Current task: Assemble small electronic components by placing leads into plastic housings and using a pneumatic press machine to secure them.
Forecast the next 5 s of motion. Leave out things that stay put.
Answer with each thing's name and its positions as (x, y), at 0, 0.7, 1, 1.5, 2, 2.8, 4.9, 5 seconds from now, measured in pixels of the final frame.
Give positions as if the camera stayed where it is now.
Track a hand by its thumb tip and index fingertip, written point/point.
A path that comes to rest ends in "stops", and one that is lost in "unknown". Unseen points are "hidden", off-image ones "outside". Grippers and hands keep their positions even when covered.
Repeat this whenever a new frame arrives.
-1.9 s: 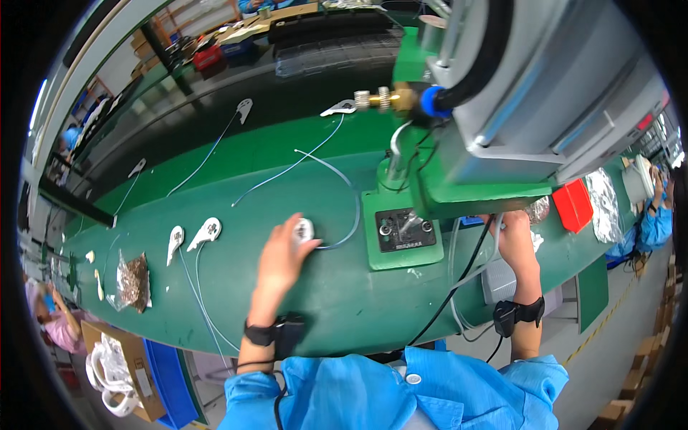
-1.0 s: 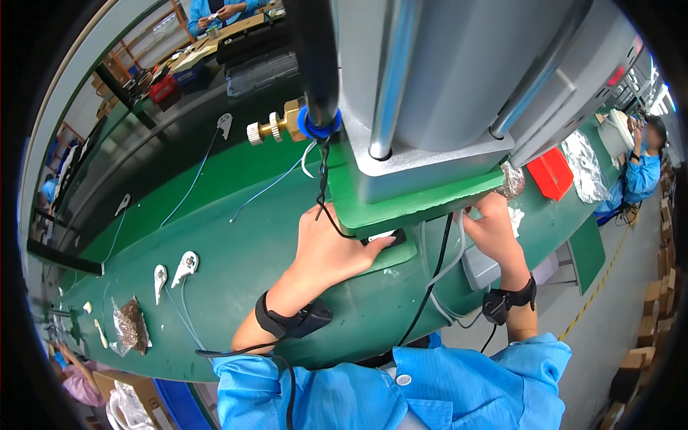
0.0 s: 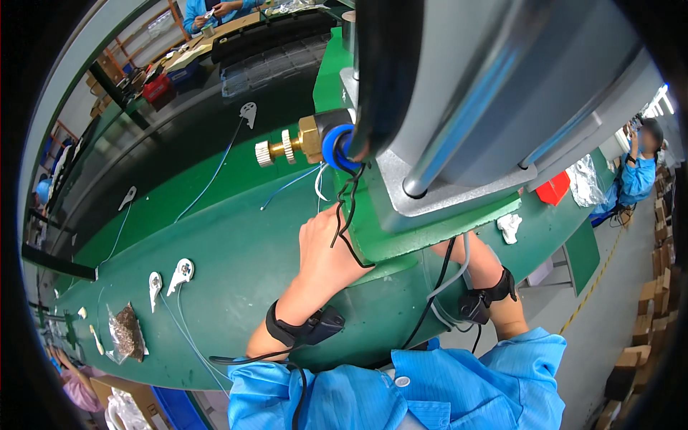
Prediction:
white plastic housing with blue lead: hidden hidden hidden (371, 239) (372, 239) (329, 223) hidden hidden
white plastic housing with blue lead: (248, 113) (248, 113) (248, 113) (248, 113) (248, 113) (248, 113) (248, 223) (259, 257)
left hand: (387, 242)/(365, 224) (392, 248)/(367, 221) (385, 254)/(357, 227) (379, 256)/(360, 231) (384, 252)/(357, 237) (334, 241)/(311, 211) (241, 221)/(241, 210) (227, 241)/(207, 208)
right hand: (405, 229)/(402, 214) (395, 234)/(387, 216) (490, 225)/(501, 203) (495, 215)/(500, 200) (468, 229)/(468, 215) (439, 193)/(434, 170) (437, 191)/(439, 184) (435, 189)/(438, 183)

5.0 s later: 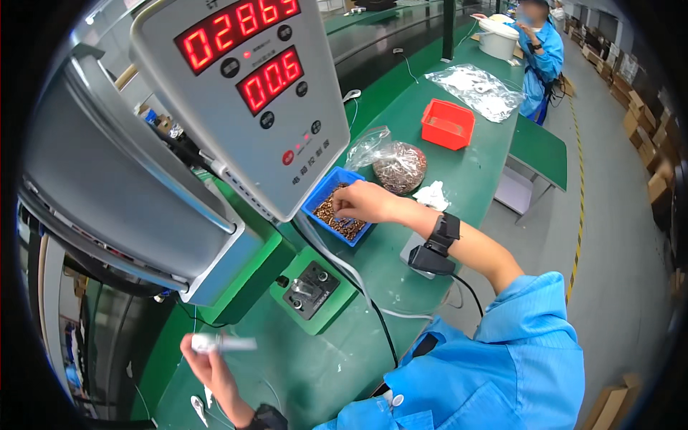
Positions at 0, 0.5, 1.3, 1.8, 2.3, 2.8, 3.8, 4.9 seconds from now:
white plastic housing with blue lead: (213, 343) (283, 372) (303, 286) (291, 302) (314, 284) (314, 288) (320, 283) (321, 287)
left hand: (212, 345)/(189, 330) (297, 373)/(279, 362) (311, 296)/(290, 270) (266, 292)/(281, 301) (301, 290)/(290, 275) (315, 294)/(291, 274) (315, 296)/(297, 284) (299, 311)/(284, 294)
right hand: (341, 217)/(342, 211) (340, 220)/(337, 215) (350, 248)/(344, 243) (347, 251)/(341, 247) (346, 255)/(338, 250) (305, 276)/(292, 268) (304, 277)/(299, 268) (403, 233)/(399, 212)

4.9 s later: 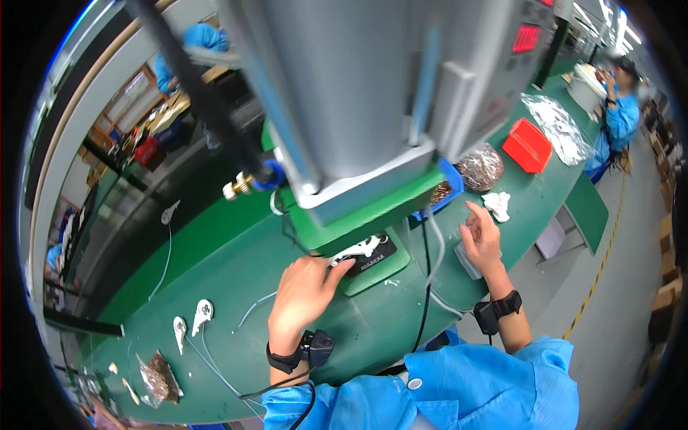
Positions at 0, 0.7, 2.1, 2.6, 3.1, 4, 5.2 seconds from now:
white plastic housing with blue lead: (359, 249) (320, 239) (283, 159) hidden hidden hidden hidden
white plastic housing with blue lead: hidden hidden (411, 90) (506, 42) (481, 323) (222, 302) (222, 302)
left hand: (345, 265)/(334, 243) (331, 260)/(324, 244) (220, 364)/(207, 355) (267, 348)/(271, 338) (433, 294)/(485, 281) (281, 321)/(276, 307) (267, 318)/(271, 296)
right hand: (464, 226)/(470, 205) (472, 183)/(472, 168) (409, 108)/(412, 110) (532, 44)/(529, 49) (590, 321)/(583, 298) (212, 257)/(213, 244) (221, 242)/(220, 237)

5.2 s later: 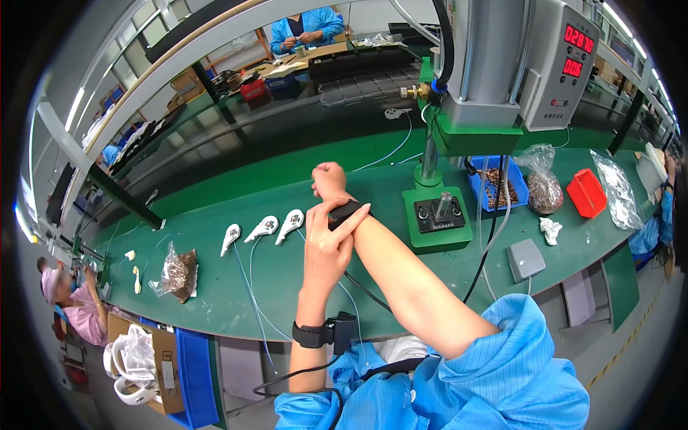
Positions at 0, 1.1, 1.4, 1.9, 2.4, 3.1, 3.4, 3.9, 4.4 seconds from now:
left hand: (346, 231)/(366, 207) (265, 168)/(265, 162) (238, 172)/(238, 166) (223, 187)/(224, 185) (230, 190)/(229, 189) (260, 187)/(270, 180) (251, 274)/(250, 261) (301, 335)/(296, 327) (358, 272)/(358, 256)
right hand: (317, 172)/(316, 169) (271, 283)/(256, 258) (250, 245)/(243, 219) (242, 218)/(241, 201) (258, 213)/(259, 201) (498, 352)/(475, 315) (588, 185)/(587, 173) (520, 126)/(521, 122) (560, 89)/(554, 87)

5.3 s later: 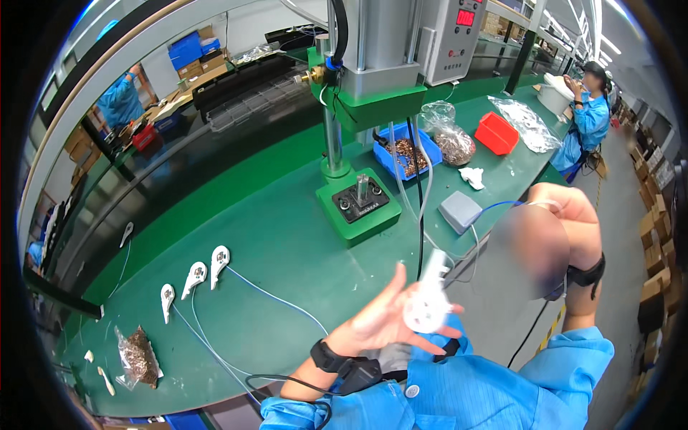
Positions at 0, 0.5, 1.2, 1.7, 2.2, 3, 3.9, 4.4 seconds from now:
white plastic housing with blue lead: (428, 301) (239, 232) (260, 242) (269, 220) (270, 215) (355, 191) (363, 188) (362, 192)
left hand: (398, 263)/(450, 282) (247, 239)/(238, 219) (261, 255)/(257, 228) (263, 226)/(243, 219) (284, 223)/(264, 209) (362, 206)/(337, 182) (371, 197)/(351, 176) (364, 200)/(345, 194)
right hand: (546, 230)/(530, 235) (472, 261)/(448, 237) (452, 158)/(451, 145) (421, 155)/(417, 141) (407, 170)/(406, 170) (421, 155)/(414, 152) (364, 179)/(353, 169) (443, 176)/(437, 154)

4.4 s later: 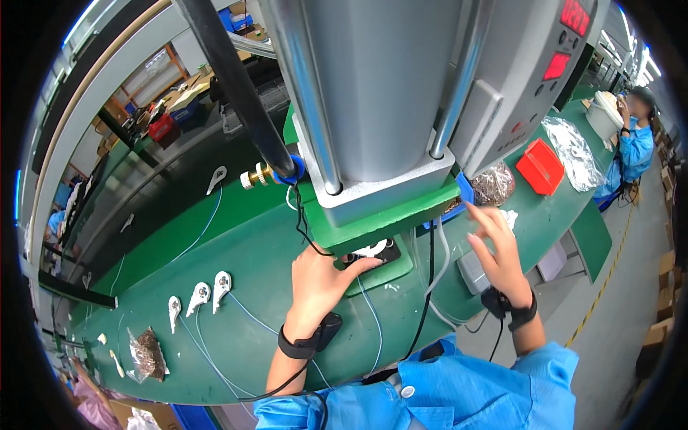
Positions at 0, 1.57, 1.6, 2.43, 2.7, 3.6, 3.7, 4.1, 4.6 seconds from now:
white plastic housing with blue lead: (371, 248) (369, 241) (368, 239) (328, 133) hidden hidden hidden hidden hidden
white plastic housing with blue lead: (217, 177) (217, 177) (217, 177) (277, 153) (287, 149) (349, 253) (364, 241) stops
left hand: (371, 259)/(351, 246) (347, 242)/(347, 224) (346, 241)/(348, 224) (313, 131)/(304, 125) (289, 154)/(288, 150) (366, 264)/(339, 234) (377, 253)/(356, 228) (378, 255)/(364, 228) (376, 250)/(364, 225)
right hand: (470, 238)/(470, 211) (497, 238)/(492, 222) (493, 242)/(488, 226) (585, 285)/(580, 279) (569, 262)/(570, 258) (439, 189)/(441, 184) (448, 183)/(450, 179) (439, 214)/(433, 208) (384, 234)/(379, 212)

